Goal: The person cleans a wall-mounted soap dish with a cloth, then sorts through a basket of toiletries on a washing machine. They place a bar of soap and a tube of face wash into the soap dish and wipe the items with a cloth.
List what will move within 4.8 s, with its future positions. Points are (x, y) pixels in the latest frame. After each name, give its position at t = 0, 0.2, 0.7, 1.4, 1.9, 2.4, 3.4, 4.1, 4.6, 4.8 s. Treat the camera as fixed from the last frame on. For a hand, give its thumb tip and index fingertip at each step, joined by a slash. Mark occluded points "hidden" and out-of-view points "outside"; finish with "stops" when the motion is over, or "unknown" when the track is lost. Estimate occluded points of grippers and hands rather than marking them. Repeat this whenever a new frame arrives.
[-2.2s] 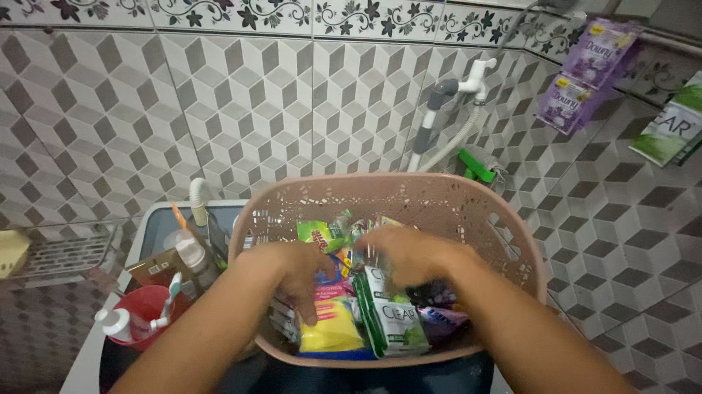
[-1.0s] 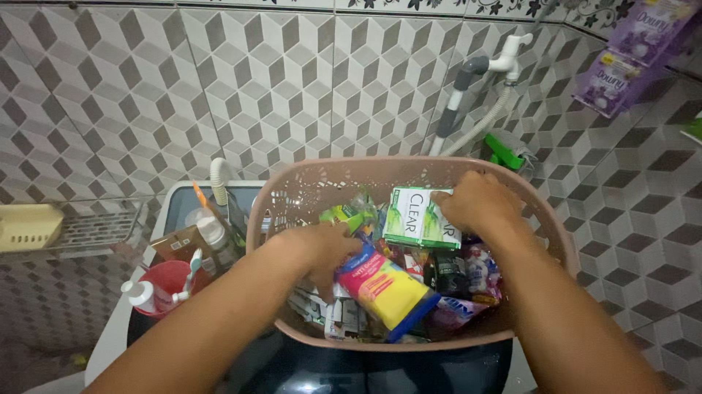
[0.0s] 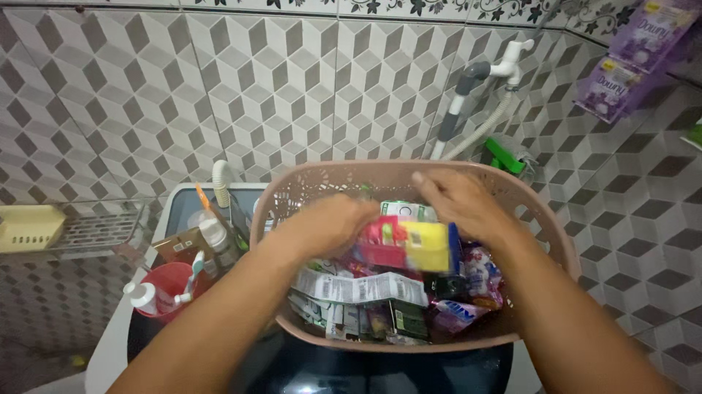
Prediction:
yellow, pink and blue sponge pack: (408, 245) (394, 223) (394, 215) (476, 215) (486, 218) (504, 223) (504, 223) (504, 223) (504, 223) (527, 267)
folded green and white Clear sachets: (408, 212) (408, 212) (408, 212) (408, 212) (408, 212) (389, 229) (433, 211) stops
white-backed sachet strip: (360, 288) (360, 288) (360, 288) (360, 288) (363, 295) (369, 315) (342, 311) (339, 324) stops
black face wash tube: (448, 287) (448, 287) (448, 287) (448, 287) (448, 287) (448, 287) (422, 282) (415, 294) (420, 314) (407, 316)
pinkish-brown plastic basket: (415, 256) (415, 256) (415, 256) (415, 256) (415, 256) (415, 256) (415, 256) (390, 253) (405, 257) (405, 257)
left hand: (369, 224)/(372, 220) (366, 198)/(361, 197) (372, 223)/(359, 198) (319, 271)/(326, 257) (300, 306)/(310, 295) (303, 292)/(312, 282) (323, 285)/(334, 275) (355, 278)/(382, 257) (433, 332)/(463, 286) (387, 328)/(422, 292)
right hand: (420, 181)/(419, 189) (427, 169)/(395, 188) (408, 205)/(408, 195) (483, 204)/(493, 182) (465, 185)/(473, 169) (391, 257)/(389, 234) (438, 267)/(431, 271) (446, 171)/(456, 174) (441, 214)/(447, 212) (447, 229)/(451, 224)

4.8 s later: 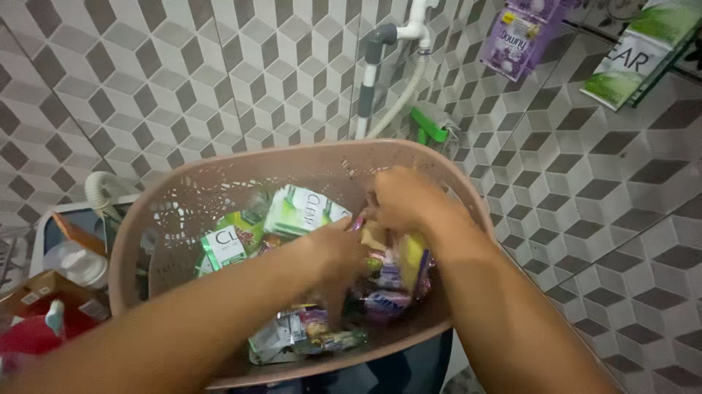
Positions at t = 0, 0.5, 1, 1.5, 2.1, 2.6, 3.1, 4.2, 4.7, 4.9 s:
yellow, pink and blue sponge pack: (412, 260) (390, 282) (346, 292) stops
folded green and white Clear sachets: (305, 213) (305, 213) (305, 213) (305, 213) (242, 307) (246, 293) (254, 341) stops
black face wash tube: (339, 310) (293, 325) (291, 334) (313, 364) stops
long clear plastic package: hidden hidden hidden hidden hidden (274, 231) (274, 231) (241, 164) (250, 219) (254, 206)
left hand: (319, 327)/(356, 280) (279, 328)/(293, 302) (329, 301)/(320, 284) (323, 305)/(301, 274) (293, 251)/(279, 243) (340, 328)/(334, 326) (352, 278)/(357, 271) (236, 161)/(216, 150) (246, 237)/(221, 209) (249, 239)/(223, 230)
right hand: (370, 213)/(375, 206) (386, 258)/(377, 247) (389, 255)/(371, 235) (359, 261)/(345, 232) (344, 300)/(331, 317) (295, 239)/(293, 213) (330, 284)/(320, 269) (340, 314)/(356, 301) (289, 258)/(307, 246) (340, 344)/(284, 295)

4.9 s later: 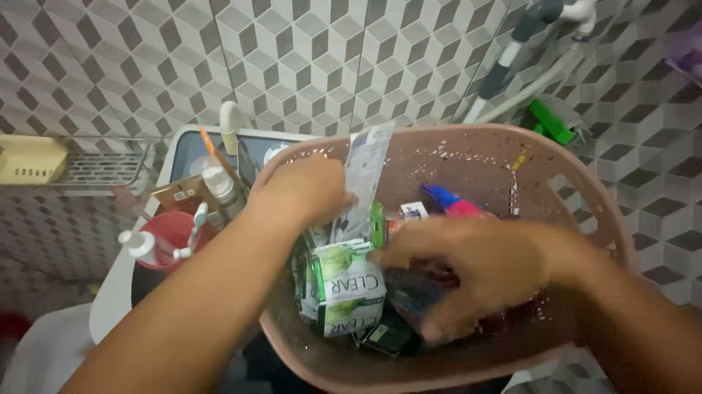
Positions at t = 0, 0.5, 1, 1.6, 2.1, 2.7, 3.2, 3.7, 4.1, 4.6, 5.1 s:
long clear plastic package: (362, 181) (396, 191) (403, 177) stops
orange Dettol soap bar: hidden hidden hidden hidden outside outside outside hidden hidden (470, 164) (234, 241)
left hand: (348, 211)/(324, 196) (339, 277)/(345, 259) (317, 290)/(333, 264) (322, 264)/(334, 245) (486, 255)/(483, 214) (639, 240)/(667, 197) (615, 244)/(635, 202) (634, 246)/(654, 203) outside/(699, 150) (451, 178)/(461, 171) (182, 270)/(185, 209)
right hand: (437, 336)/(383, 273) (427, 280)/(401, 252) (439, 278)/(470, 188) (462, 231)/(468, 207) outside outside outside unknown

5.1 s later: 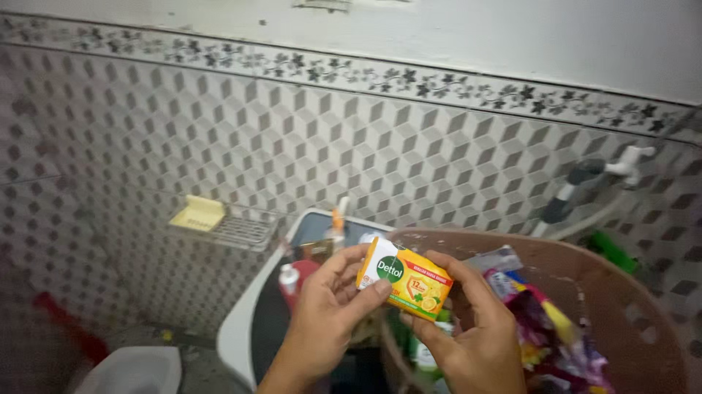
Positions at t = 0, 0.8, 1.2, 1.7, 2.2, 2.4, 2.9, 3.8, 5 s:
orange Dettol soap bar: (404, 278) (149, 295) (178, 239) (218, 218) (227, 227) (225, 223) (220, 214) stops
left hand: (384, 285)/(380, 251) (103, 294)/(128, 295) (160, 237)/(167, 233) (209, 217)/(210, 211) (213, 229)/(217, 220) (214, 226)/(217, 215) (220, 209)/(226, 208) (287, 375)/(307, 336) (370, 346)/(369, 343)
right hand: (409, 323)/(430, 260) (169, 289)/(176, 284) (191, 232)/(199, 234) (226, 218)/(236, 219) (236, 226)/(243, 226) (235, 225)/(242, 221) (227, 219)/(231, 218) outside outside

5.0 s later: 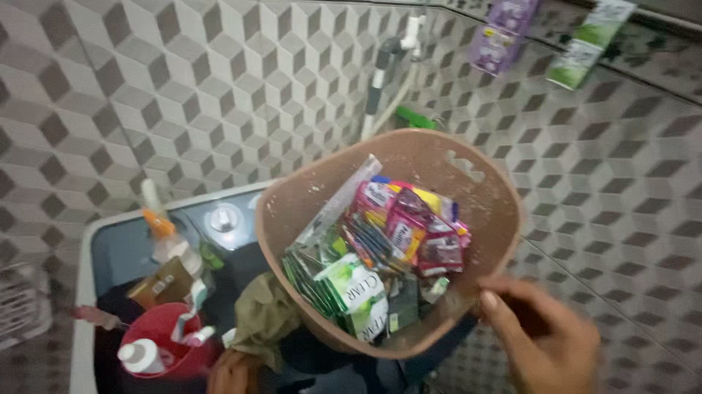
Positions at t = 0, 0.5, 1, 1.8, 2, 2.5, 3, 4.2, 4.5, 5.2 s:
folded green and white Clear sachets: (356, 293) (356, 293) (378, 314) (424, 175) (411, 187) (404, 280) (404, 280) hidden hidden hidden
black face wash tube: (404, 301) (404, 301) hidden hidden hidden hidden hidden (326, 233) (329, 241) outside
green and black Garnier Men sachet: (211, 257) (211, 257) (211, 257) (211, 257) (211, 257) (211, 257) (211, 257) (211, 257) (211, 257) (202, 242)
pinkish-brown plastic basket: (389, 243) (389, 243) (378, 239) (388, 223) (386, 223) (396, 219) (392, 221) (403, 222) (387, 216) (387, 216)
left hand: (254, 355)/(252, 352) (251, 373)/(239, 365) (308, 325)/(284, 304) (311, 279)/(294, 266) (307, 283)/(284, 267) (308, 290)/(290, 268) (305, 288)/(291, 275) (320, 282)/(294, 271) (335, 308)/(257, 261) outside
right hand: (487, 303)/(481, 289) (360, 297)/(331, 271) (369, 309)/(347, 292) (419, 148)/(431, 139) (415, 156)/(415, 117) (323, 249)/(298, 245) (329, 228)/(320, 222) (325, 263)/(320, 217) (321, 207)/(335, 170) (219, 249)/(222, 218)

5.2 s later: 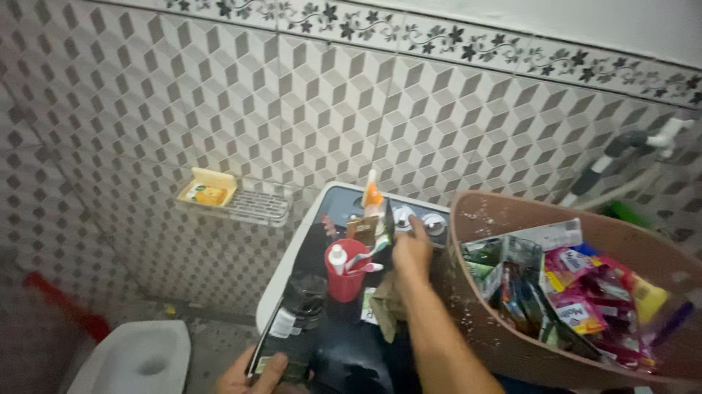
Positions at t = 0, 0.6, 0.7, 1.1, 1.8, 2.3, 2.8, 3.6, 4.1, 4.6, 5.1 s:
black face wash tube: (287, 328) (291, 296) (283, 296) (271, 290) (288, 329) outside outside outside outside outside outside
green and black Garnier Men sachet: (388, 222) (410, 195) (405, 191) (342, 299) (341, 345) outside outside outside outside hidden hidden
left hand: (279, 355)/(278, 344) (276, 323)/(286, 312) (271, 319)/(283, 309) (254, 314)/(276, 307) (275, 353)/(290, 343) outside outside outside outside outside outside
right hand: (398, 233)/(410, 213) (421, 202)/(429, 196) (422, 207)/(427, 209) (364, 282)/(346, 287) (371, 331)/(355, 332) outside outside outside outside outside outside/(341, 385)

